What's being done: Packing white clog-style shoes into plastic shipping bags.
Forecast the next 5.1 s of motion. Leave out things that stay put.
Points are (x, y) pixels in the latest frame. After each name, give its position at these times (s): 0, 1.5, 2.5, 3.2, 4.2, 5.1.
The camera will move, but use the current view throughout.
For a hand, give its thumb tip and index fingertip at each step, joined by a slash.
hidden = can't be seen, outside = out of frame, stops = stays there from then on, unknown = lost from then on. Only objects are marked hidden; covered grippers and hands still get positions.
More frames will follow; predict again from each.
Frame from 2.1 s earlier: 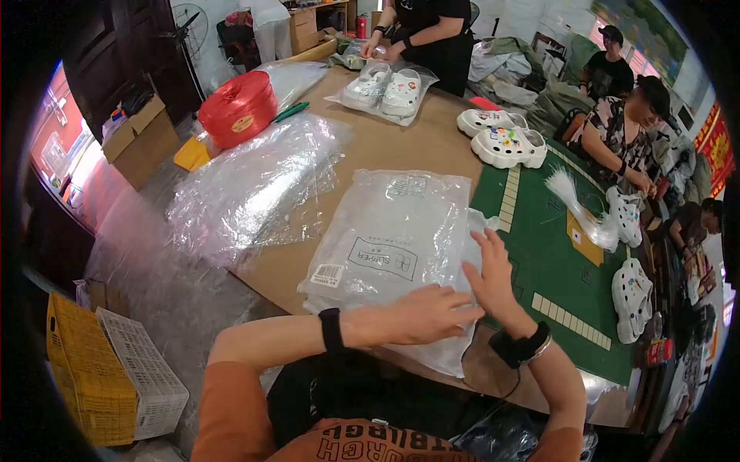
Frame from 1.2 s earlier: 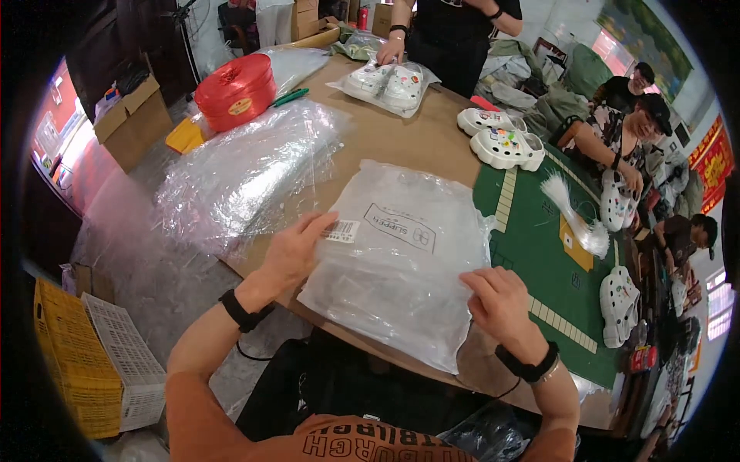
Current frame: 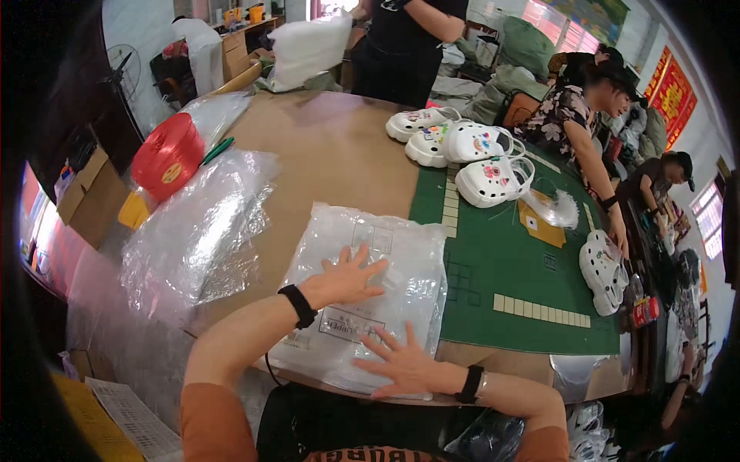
pair of white clogs with colorful charms: (488, 164) (485, 162) (508, 286) (509, 289) (525, 316) (522, 320)
right hand: (374, 395)/(357, 361) (490, 158)/(499, 155) (545, 286)/(538, 274) (519, 316)/(530, 290) (523, 354)/(522, 335) (538, 334)/(541, 321)

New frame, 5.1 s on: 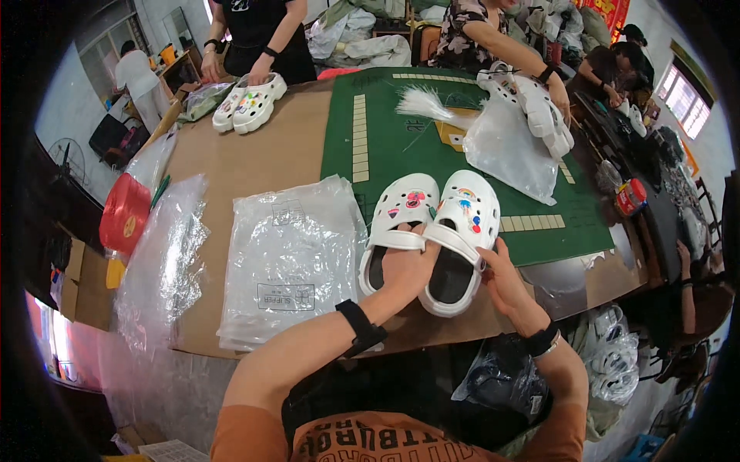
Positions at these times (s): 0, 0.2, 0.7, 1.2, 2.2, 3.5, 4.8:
pair of white clogs with colorful charms: (431, 234) (446, 209) (236, 221) (192, 279) (185, 283) (194, 280) (268, 370)
frosted plastic shoe bag with printed label: (291, 261) (291, 261) (291, 261) (294, 263) (297, 262) (296, 262) (274, 239)
left hand: (440, 240)/(426, 228) (449, 231)/(438, 210) (185, 219)/(193, 216) (191, 292)/(186, 283) (161, 284)/(156, 275) (195, 285)/(186, 288) (228, 378)/(240, 356)
right hand: (480, 247)/(491, 234) (503, 239)/(522, 212) (361, 329)/(333, 294) (358, 330)/(343, 322) (364, 331)/(346, 323) (362, 327)/(342, 318) (335, 298)/(308, 270)

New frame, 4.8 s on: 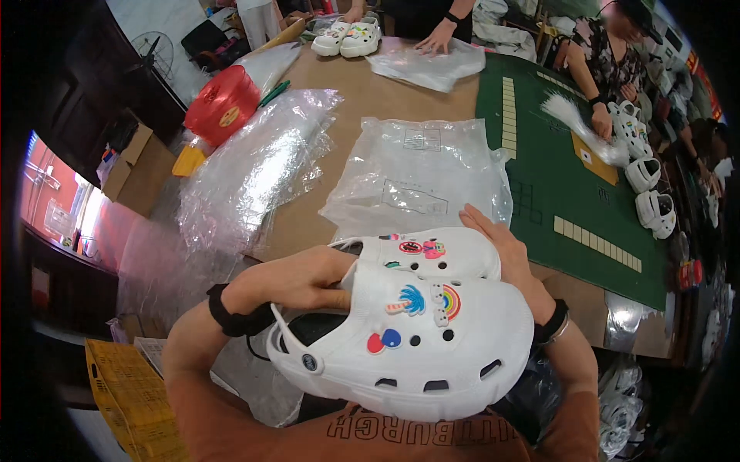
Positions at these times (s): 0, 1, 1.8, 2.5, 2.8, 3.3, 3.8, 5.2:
pair of white clogs with colorful charms: (410, 310) (387, 257) (387, 241) (385, 239) (384, 231) (385, 237) (382, 237) (400, 235)
frosted plastic shoe bag with printed label: (419, 179) (456, 168) (444, 163) (448, 171) (447, 169) (445, 170) (433, 162) (433, 169)
left hand: (357, 309)/(375, 287) (366, 260)/(353, 251) (398, 318)/(417, 272) (405, 303)/(427, 274) (414, 286)/(428, 249) (422, 288)/(429, 262) (426, 291)/(435, 260) (338, 211)/(342, 209)
right hand: (475, 256)/(465, 220) (479, 268)/(467, 230) (467, 264)/(471, 245) (465, 257)/(469, 248) (460, 253)/(466, 246) (465, 254)/(470, 244) (457, 225)/(462, 223) (473, 255)/(478, 243)

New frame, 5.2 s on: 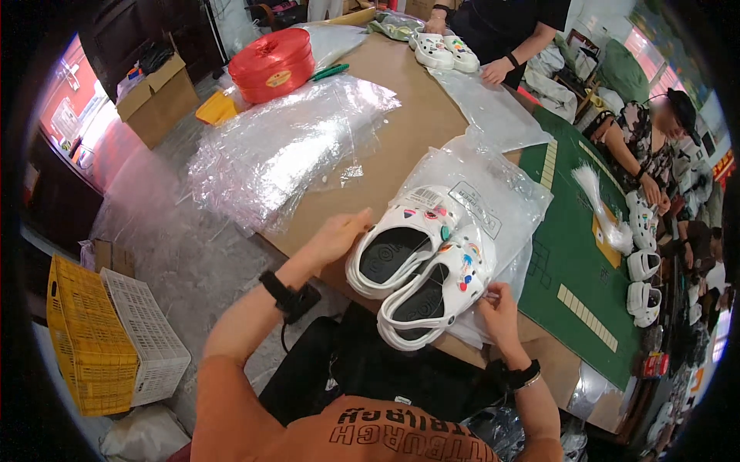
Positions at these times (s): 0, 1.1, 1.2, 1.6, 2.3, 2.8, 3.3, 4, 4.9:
pair of white clogs with colorful charms: (422, 261) (439, 326) (439, 336) (438, 344) (463, 297) (466, 296) (467, 292) (455, 301) (468, 305)
frosted plastic shoe bag with printed label: (474, 208) (465, 233) (464, 242) (462, 253) (508, 222) (511, 226) (505, 225) (498, 223) (524, 220)
left hand: (370, 219)/(371, 216) (363, 277)/(369, 267) (368, 283)/(370, 275) (373, 305)/(374, 298) (443, 255)/(452, 249) (446, 298)/(459, 274) (460, 319)/(473, 288) (411, 295)/(408, 268) (422, 289)/(442, 263)
right hand: (482, 298)/(489, 288) (510, 338)/(514, 332) (508, 343)/(511, 340) (503, 353)/(501, 336) (512, 303)/(514, 297) (508, 300)/(512, 296) (489, 275)/(491, 268) (471, 255)/(466, 239) (438, 233)/(441, 232)

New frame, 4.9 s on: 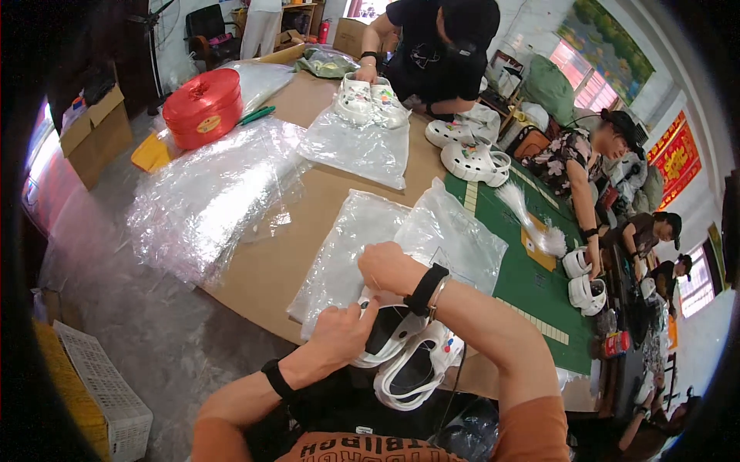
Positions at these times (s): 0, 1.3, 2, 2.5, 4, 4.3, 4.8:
pair of white clogs with colorful charms: (405, 335) (423, 335) (412, 340) (407, 320) (418, 298) (408, 303) (401, 302)
frosted plastic shoe bag with printed label: (449, 248) (450, 272) (454, 276) (457, 260) (444, 249) (432, 246) (427, 245)
left hand: (359, 326)/(374, 300) (378, 343)/(392, 325) (405, 350)/(401, 324) (393, 317)/(388, 288) (414, 306)/(422, 300) (376, 267)/(382, 259) (352, 274)/(356, 260)
right hand: (367, 271)/(370, 270) (479, 345)/(479, 340) (457, 362)/(462, 353) (457, 350)/(462, 343) (404, 322)/(411, 312) (455, 328)/(457, 311) (447, 333)/(452, 315)

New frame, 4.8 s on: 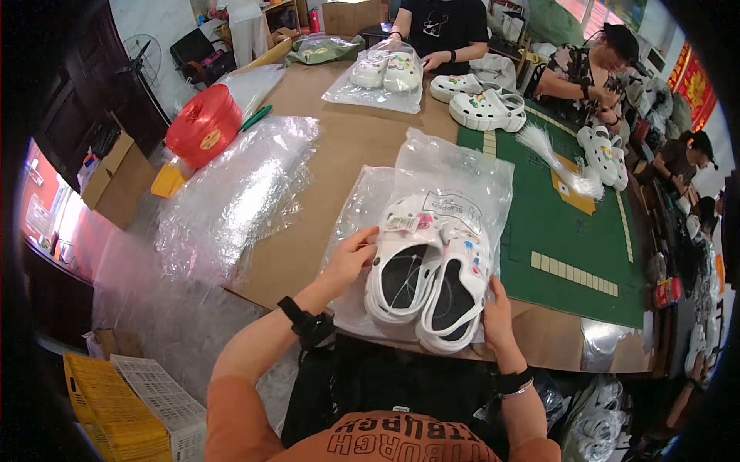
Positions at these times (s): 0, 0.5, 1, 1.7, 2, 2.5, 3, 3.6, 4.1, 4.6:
pair of white clogs with colorful charms: (430, 268) (445, 228) (473, 185) (419, 182) (423, 160) (470, 153) (479, 135) (437, 201) (434, 209) (434, 213)
frosted plastic shoe bag with printed label: (449, 203) (446, 199) (456, 219) (419, 232) (448, 212) (478, 201) (497, 127) (430, 219) (423, 231) (420, 239)
left hand: (372, 247)/(377, 231) (387, 209)/(390, 204) (384, 178)/(386, 183) (348, 176)/(351, 169) (342, 130)/(348, 110) (382, 98)/(392, 86) (394, 36)/(400, 27) (327, 218)/(335, 217) (398, 279)/(413, 269) (405, 330)/(413, 322)
right hand: (485, 297)/(489, 275) (516, 246)/(514, 230) (529, 218)/(520, 216) (504, 205)/(496, 214) (528, 180)/(522, 182) (572, 161)/(566, 164) (608, 94)/(602, 76) (478, 302)/(471, 301) (451, 304)/(449, 317) (449, 309)/(445, 321)

